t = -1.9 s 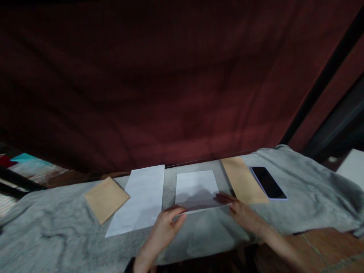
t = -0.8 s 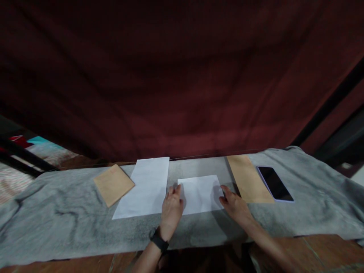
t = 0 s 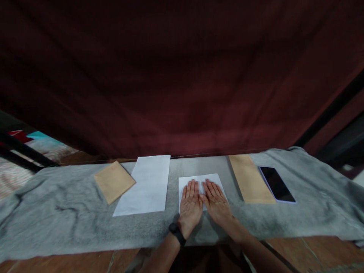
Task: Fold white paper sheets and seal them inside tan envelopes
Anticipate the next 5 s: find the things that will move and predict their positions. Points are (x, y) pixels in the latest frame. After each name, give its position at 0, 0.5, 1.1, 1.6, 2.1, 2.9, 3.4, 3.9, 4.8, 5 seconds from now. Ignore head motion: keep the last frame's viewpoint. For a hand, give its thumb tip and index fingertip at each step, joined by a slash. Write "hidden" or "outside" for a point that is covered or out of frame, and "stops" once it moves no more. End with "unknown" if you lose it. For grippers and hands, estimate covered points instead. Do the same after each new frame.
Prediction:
white paper sheet: (201, 192) (201, 192) (201, 191) (200, 193) (200, 192) (201, 193) (202, 189) (208, 188) (204, 200) (204, 199)
left hand: (197, 198)/(197, 184) (188, 194)/(185, 181) (197, 193)/(197, 182) (189, 191)/(185, 180) (190, 191)/(184, 180) (183, 187)/(175, 181) (189, 185)/(188, 183) (194, 187)/(193, 180) (190, 198)/(190, 184) (188, 196)/(187, 182)
right hand: (204, 197)/(204, 185) (216, 193)/(218, 181) (201, 191)/(201, 180) (211, 189)/(214, 178) (207, 202)/(206, 186) (211, 202)/(211, 188) (207, 206)/(203, 189) (219, 187)/(214, 187) (212, 201)/(208, 189) (217, 201)/(210, 190)

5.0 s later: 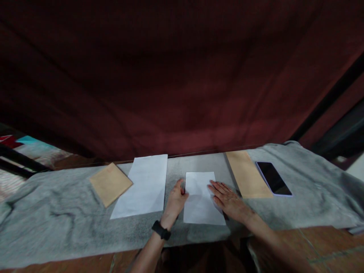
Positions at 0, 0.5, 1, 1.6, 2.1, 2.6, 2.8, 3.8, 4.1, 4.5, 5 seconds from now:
white paper sheet: (202, 197) (202, 199) (199, 206) (203, 196) stops
left hand: (186, 195)/(185, 181) (186, 194)/(188, 184) (188, 192)/(194, 183) (206, 199)/(202, 185) (201, 201)/(201, 186) (193, 200)/(188, 185) (191, 200)/(185, 186) stops
right hand: (215, 198)/(208, 187) (217, 200)/(210, 191) (218, 189)/(217, 178) (224, 190)/(220, 182) (204, 201)/(200, 187) (212, 198)/(213, 183) (214, 197)/(217, 183) (215, 197)/(218, 183) (215, 197)/(218, 183) (207, 196)/(206, 183) (211, 198)/(212, 185)

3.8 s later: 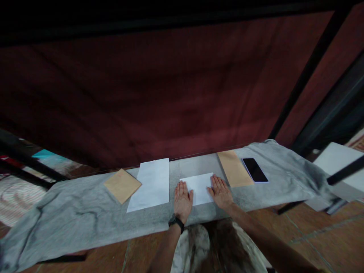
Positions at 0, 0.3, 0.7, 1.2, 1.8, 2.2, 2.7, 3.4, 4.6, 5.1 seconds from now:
left hand: (191, 192)/(185, 182) (191, 192)/(185, 183) (190, 192)/(185, 183) (189, 193)/(184, 184) (194, 190)/(190, 181) (193, 191)/(189, 182) (193, 191)/(188, 182) (191, 204)/(186, 194) (195, 190)/(193, 181) (187, 194)/(183, 188)
right hand: (210, 188)/(211, 178) (210, 189)/(212, 178) (203, 188)/(202, 179) (207, 190)/(207, 180) (208, 189)/(208, 180) (199, 188)/(198, 179) (213, 190)/(214, 179) (218, 206)/(217, 192) (206, 186)/(206, 177) (215, 192)/(215, 182)

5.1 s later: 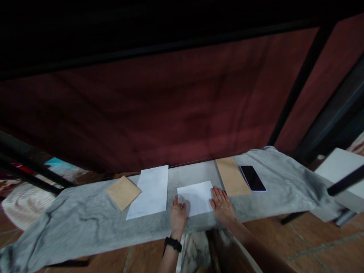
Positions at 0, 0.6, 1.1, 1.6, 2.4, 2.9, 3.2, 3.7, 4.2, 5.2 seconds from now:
left hand: (184, 203)/(180, 197) (186, 201)/(185, 202) (194, 211)/(185, 201) (183, 202)/(178, 186) (192, 208)/(189, 196) (203, 199)/(199, 189) (193, 199)/(189, 190) (191, 201)/(189, 190) (192, 201)/(189, 191) (186, 208)/(181, 197)
right hand: (212, 201)/(212, 190) (205, 213)/(199, 202) (211, 199)/(208, 197) (224, 208)/(223, 203) (206, 203)/(204, 192) (210, 204)/(208, 191) (210, 204)/(208, 191) (194, 197)/(192, 189) (207, 197)/(208, 186) (213, 213)/(212, 199)

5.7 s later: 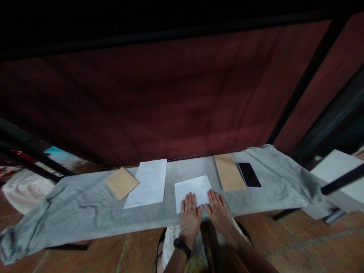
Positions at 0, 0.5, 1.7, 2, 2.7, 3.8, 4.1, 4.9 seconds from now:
white paper sheet: (195, 193) (195, 193) (196, 206) (197, 201) (196, 198) (196, 196) (194, 191) (195, 189)
left hand: (199, 208)/(195, 195) (192, 210)/(188, 198) (177, 200)/(176, 196) unknown
right hand: (208, 206)/(208, 194) (212, 194)/(211, 188) (216, 221)/(206, 220) (214, 216)/(202, 211) (213, 215)/(201, 207) (215, 203)/(206, 197) (210, 196)/(207, 196) (208, 194)/(209, 195)

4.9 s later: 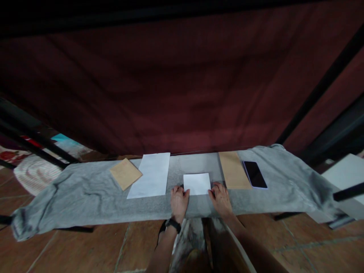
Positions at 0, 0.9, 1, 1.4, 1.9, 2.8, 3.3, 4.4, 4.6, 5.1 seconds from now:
left hand: (187, 191)/(186, 195) (187, 191)/(185, 194) (186, 191)/(185, 193) (203, 188)/(201, 180) (193, 187)/(189, 178) (197, 188)/(190, 178) (198, 189)/(189, 178) (211, 188)/(209, 180) (212, 186)/(210, 177) (204, 182)/(202, 173)
right hand: (211, 191)/(211, 192) (203, 193)/(203, 183) (205, 193)/(205, 182) (208, 194)/(205, 183) (207, 194)/(206, 182) (204, 185)/(205, 176) (207, 184)/(209, 175) (209, 201)/(207, 191) stops

